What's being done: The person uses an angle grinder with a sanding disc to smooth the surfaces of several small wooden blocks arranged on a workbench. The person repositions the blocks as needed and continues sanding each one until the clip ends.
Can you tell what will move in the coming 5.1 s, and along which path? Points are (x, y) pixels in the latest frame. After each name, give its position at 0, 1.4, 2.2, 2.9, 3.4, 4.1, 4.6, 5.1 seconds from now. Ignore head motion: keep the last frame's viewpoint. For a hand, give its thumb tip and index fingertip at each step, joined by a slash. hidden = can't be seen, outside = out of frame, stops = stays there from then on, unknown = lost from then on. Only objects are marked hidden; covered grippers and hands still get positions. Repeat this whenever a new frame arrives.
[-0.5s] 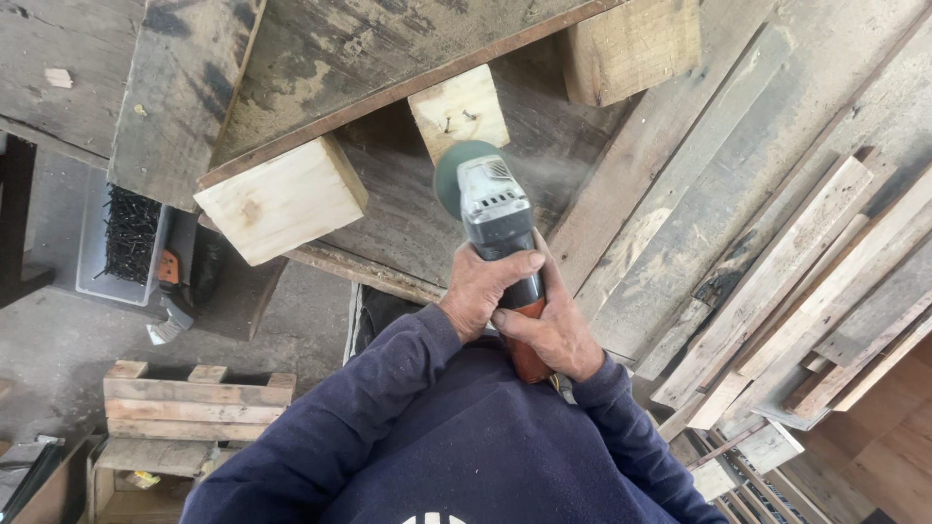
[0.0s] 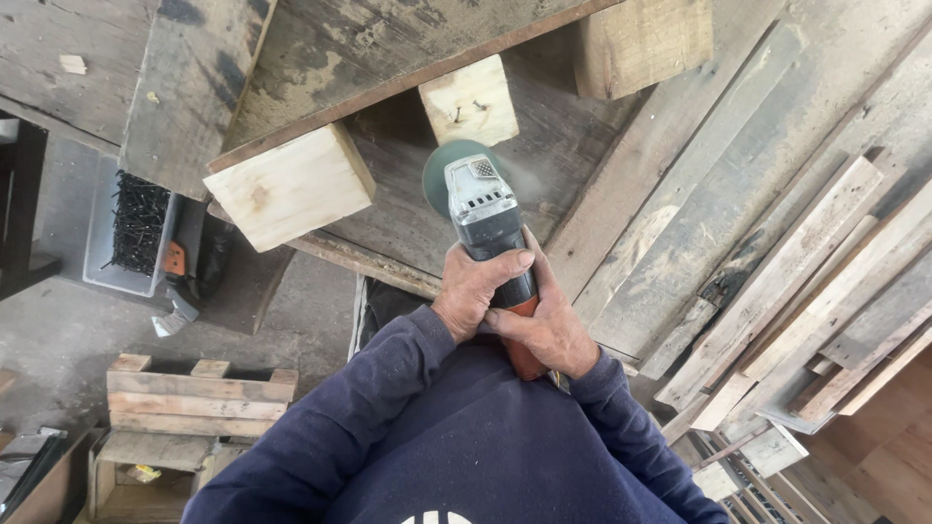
angle grinder with green sanding disc: (491, 236) (506, 212) (462, 206) (427, 216) (500, 146) (443, 163) (414, 170) (419, 208)
left hand: (526, 256)/(522, 241) (538, 249)/(526, 225) (497, 235)/(492, 220) (462, 238)/(460, 225) (531, 177)/(525, 167) (478, 190)/(477, 178) (449, 191)/(449, 177) (453, 237)/(452, 213)
right hand: (490, 318)/(523, 226) (487, 307)/(525, 226) (456, 295)/(489, 211) (429, 304)/(459, 206) (477, 239)/(515, 165) (439, 257)/(466, 182) (415, 264)/(450, 170) (422, 304)/(457, 193)

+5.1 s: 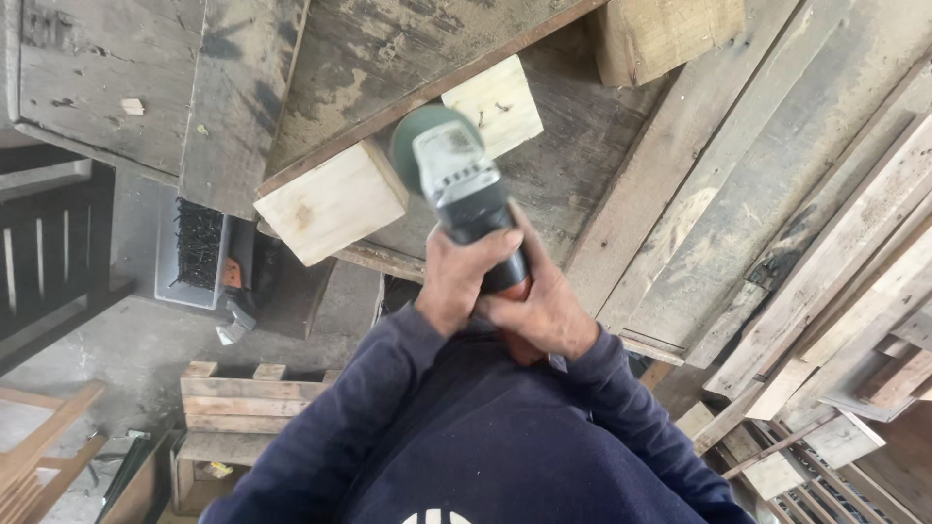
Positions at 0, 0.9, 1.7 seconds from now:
angle grinder with green sanding disc: (475, 213) (499, 217) (535, 232)
left hand: (512, 238)/(506, 216) (532, 227)/(530, 216) (566, 242)/(560, 225)
right hand: (484, 305)/(509, 195) (519, 302)/(530, 197) (547, 307)/(563, 211)

